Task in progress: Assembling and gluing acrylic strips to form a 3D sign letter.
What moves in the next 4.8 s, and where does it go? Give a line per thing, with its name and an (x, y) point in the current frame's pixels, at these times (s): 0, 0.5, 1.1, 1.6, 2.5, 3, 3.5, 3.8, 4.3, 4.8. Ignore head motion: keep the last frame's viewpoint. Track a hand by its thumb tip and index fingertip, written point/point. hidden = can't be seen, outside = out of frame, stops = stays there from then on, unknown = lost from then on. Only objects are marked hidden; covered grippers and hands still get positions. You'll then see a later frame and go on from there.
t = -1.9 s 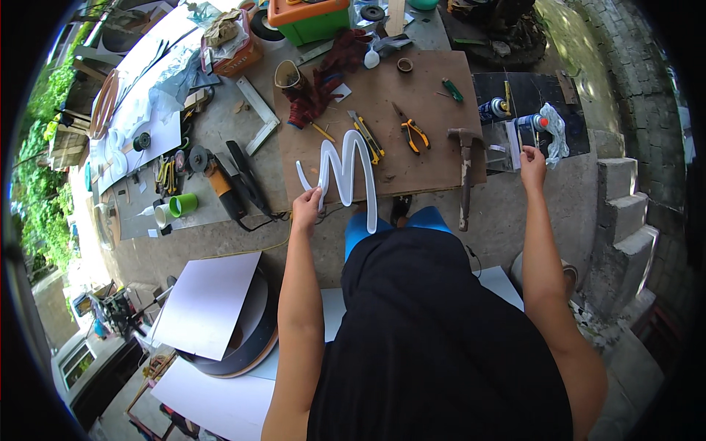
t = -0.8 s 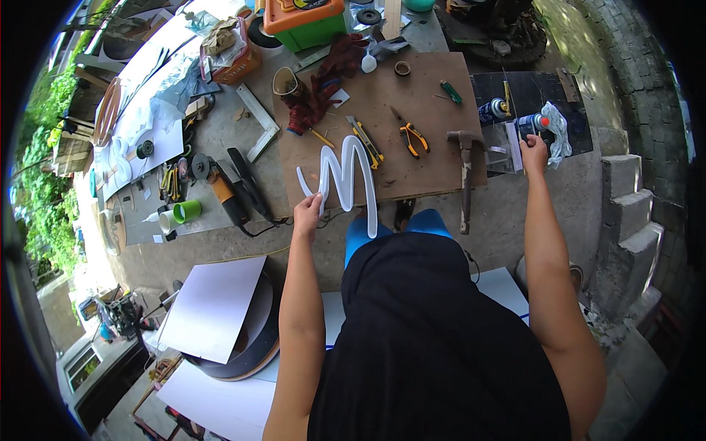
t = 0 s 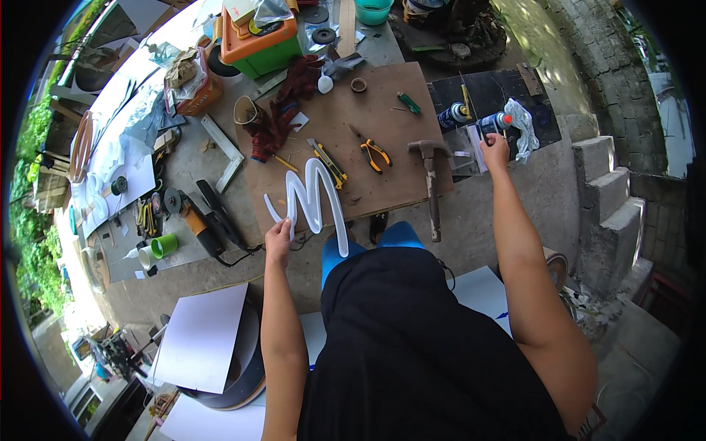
thin metal rod with wooden handle: (482, 135) (481, 132) (480, 133) (480, 132) (479, 131) (488, 130) (400, 71) (294, 147) (270, 188) (269, 186)
right hand: (480, 141)/(488, 136) (479, 141)/(487, 136) (480, 142)/(486, 136) (479, 142)/(485, 137) (479, 142)/(484, 138) (492, 133)/(494, 130) (406, 80)/(390, 69) (286, 151)/(285, 148) (270, 192)/(273, 185) (269, 195)/(277, 186)

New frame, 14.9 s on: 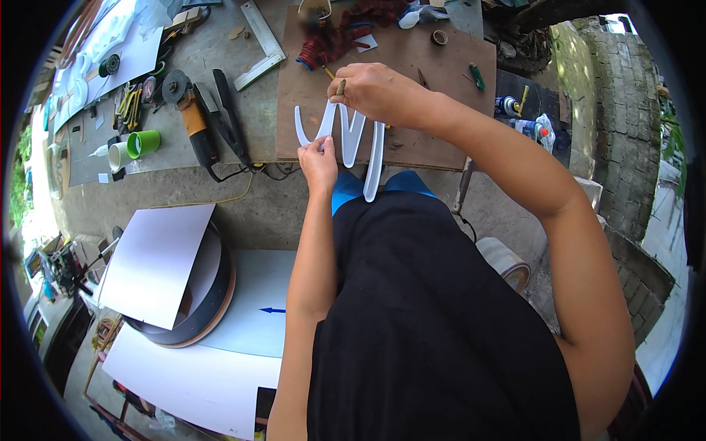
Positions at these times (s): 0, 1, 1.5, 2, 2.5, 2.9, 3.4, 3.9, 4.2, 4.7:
white acrylic letter M: (349, 141) (348, 141) (348, 141) (347, 137) (335, 135) (328, 134) stops
thin metal rod with wooden handle: (340, 92) (337, 93) (335, 93) (373, 62) (483, 113) (531, 150) (512, 128) stops
left hand: (329, 138)/(325, 138) (327, 138)/(323, 138) (328, 138)/(323, 138) (326, 138)/(322, 138) (315, 138)/(312, 140) (306, 138)/(306, 140) (300, 139)/(298, 141) stops
right hand: (335, 102)/(338, 98) (336, 105)/(339, 99) (335, 106)/(336, 101) (368, 73)/(364, 68) (500, 163)/(486, 137) (528, 153)/(528, 150) (512, 137)/(515, 134) stops

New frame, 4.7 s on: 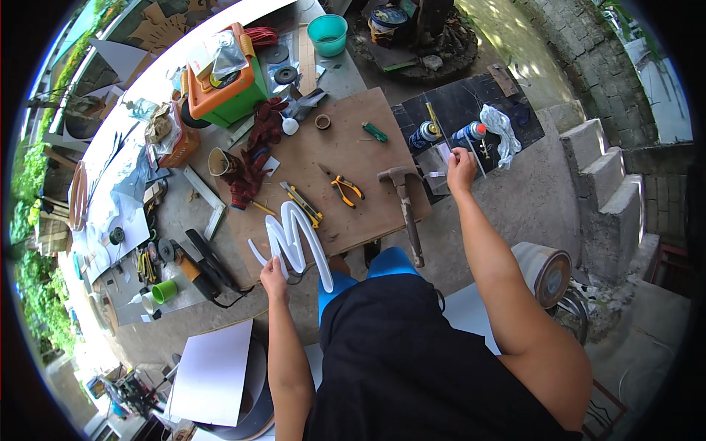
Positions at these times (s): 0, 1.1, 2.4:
left hand: (274, 257)/(278, 256) (289, 251)/(289, 252) (295, 255)/(295, 254)
right hand: (451, 155)/(453, 150) (302, 207)/(304, 200) (277, 212)/(283, 203)

